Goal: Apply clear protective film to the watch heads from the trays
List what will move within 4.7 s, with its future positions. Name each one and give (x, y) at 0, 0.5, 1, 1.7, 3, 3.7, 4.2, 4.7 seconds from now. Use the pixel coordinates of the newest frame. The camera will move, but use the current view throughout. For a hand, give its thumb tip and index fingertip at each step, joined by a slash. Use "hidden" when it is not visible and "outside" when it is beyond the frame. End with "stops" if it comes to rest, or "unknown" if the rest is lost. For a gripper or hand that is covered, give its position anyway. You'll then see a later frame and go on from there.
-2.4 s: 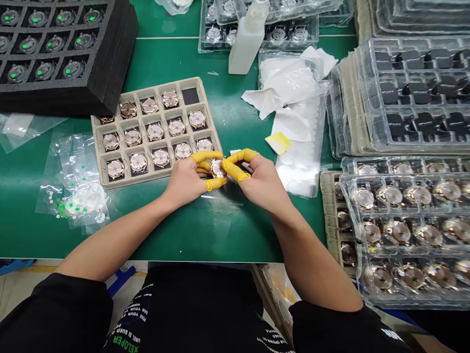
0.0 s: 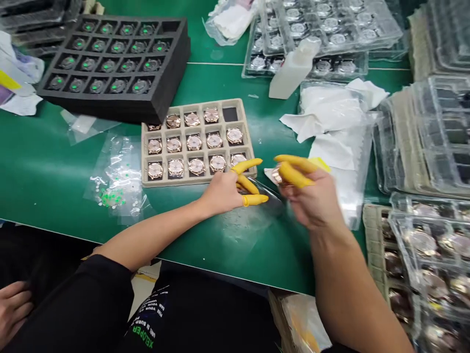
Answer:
rose-gold watch head: (279, 176) (228, 115) (230, 113) (233, 109) stops
rose-gold watch head: (211, 116) (211, 116) (209, 117) (260, 189) (259, 182) (262, 181) (264, 185) (261, 186)
clear protective film strip: (270, 196) (264, 203) (263, 203) (266, 207) (265, 204) (275, 186) (274, 189) (272, 190)
left hand: (263, 201)/(263, 166) (262, 201)/(263, 184) (262, 200)/(263, 185) (261, 209)/(262, 182) (259, 201)/(257, 175) (265, 199)/(259, 171) (262, 203)/(261, 175) (260, 203)/(260, 176)
right hand: (268, 172)/(273, 168) (232, 114)/(228, 110) (208, 122)/(212, 113) (251, 196)/(255, 173) (259, 183)/(256, 182) (276, 184)/(273, 173) (277, 187)/(279, 188) (277, 187)/(276, 187)

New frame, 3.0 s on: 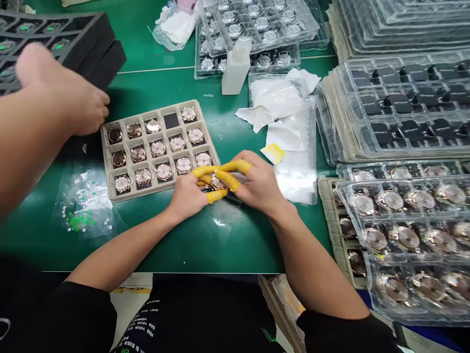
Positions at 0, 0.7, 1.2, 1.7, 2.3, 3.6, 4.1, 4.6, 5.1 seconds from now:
clear protective film strip: (233, 198) (236, 181) (235, 184) (235, 185) (232, 196) (236, 196) stops
right hand: (221, 181)/(220, 180) (235, 179)/(233, 169) (238, 182)/(241, 181) (241, 181)/(240, 181) (219, 184)/(225, 183) (220, 186)/(226, 184) (234, 170)/(242, 166) (232, 167)/(237, 163) (273, 157)/(284, 146)

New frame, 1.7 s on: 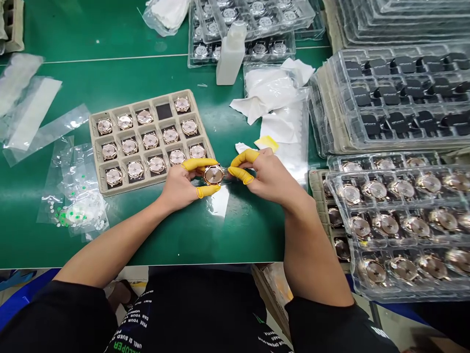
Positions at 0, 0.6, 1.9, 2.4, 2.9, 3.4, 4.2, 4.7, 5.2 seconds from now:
clear protective film strip: (228, 176) (225, 188) (229, 188) (231, 184) (230, 185) (230, 187) (224, 195) (226, 189) (228, 183)
small yellow and white pad: (267, 144) (267, 144) (267, 144) (267, 144) (267, 144) (268, 145) (226, 177) (230, 175) (229, 169)
right hand: (234, 172)/(233, 172) (212, 175)/(219, 174) (213, 177)/(219, 175) (227, 161)/(235, 157) (225, 158)/(230, 154) (266, 149)/(276, 138) (221, 179)/(220, 177) (220, 176)/(226, 180) (231, 170)/(228, 171)

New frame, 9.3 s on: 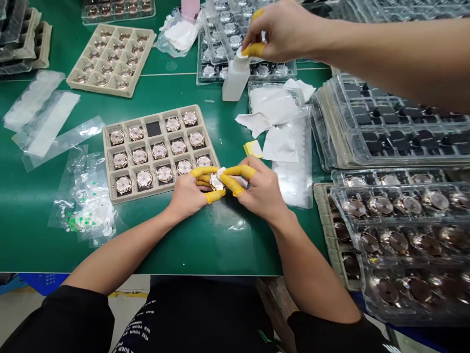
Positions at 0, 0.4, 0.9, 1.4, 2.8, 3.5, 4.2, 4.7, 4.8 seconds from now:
rose-gold watch head: (217, 181) (221, 185) (225, 193) (220, 186) stops
clear protective film strip: (231, 192) (236, 182) (240, 189) (230, 180) hidden (233, 190) (232, 190) (233, 186) (234, 186)
small yellow and white pad: (253, 149) (253, 149) (253, 149) (253, 149) (253, 149) (256, 147) (245, 178) (270, 163) (273, 161)
small white wiping cloth: (222, 173) (241, 171) stops
left hand: (224, 198)/(220, 174) (224, 198)/(223, 178) (227, 205)/(229, 186) (225, 200)/(223, 176) stops
right hand: (224, 181)/(219, 181) (238, 175)/(235, 163) (240, 178)/(238, 178) (225, 186)/(227, 184) (222, 185)/(224, 185) (254, 151)/(261, 146) (233, 181)/(241, 181) (255, 169)/(263, 170) (260, 170)/(267, 165)

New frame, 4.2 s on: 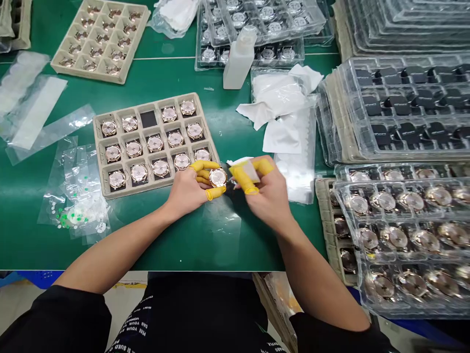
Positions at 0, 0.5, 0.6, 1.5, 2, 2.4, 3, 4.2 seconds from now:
small yellow and white pad: (245, 173) (274, 156) (277, 154) (256, 170) (233, 184) (238, 179) (225, 190) (236, 158)
right hand: (233, 175)/(241, 176) (258, 163)/(264, 164) (263, 164)/(269, 158) (248, 178)/(243, 162) (226, 185)/(229, 186) (226, 180)/(232, 185) (236, 189)/(220, 196) (238, 169)/(254, 140)

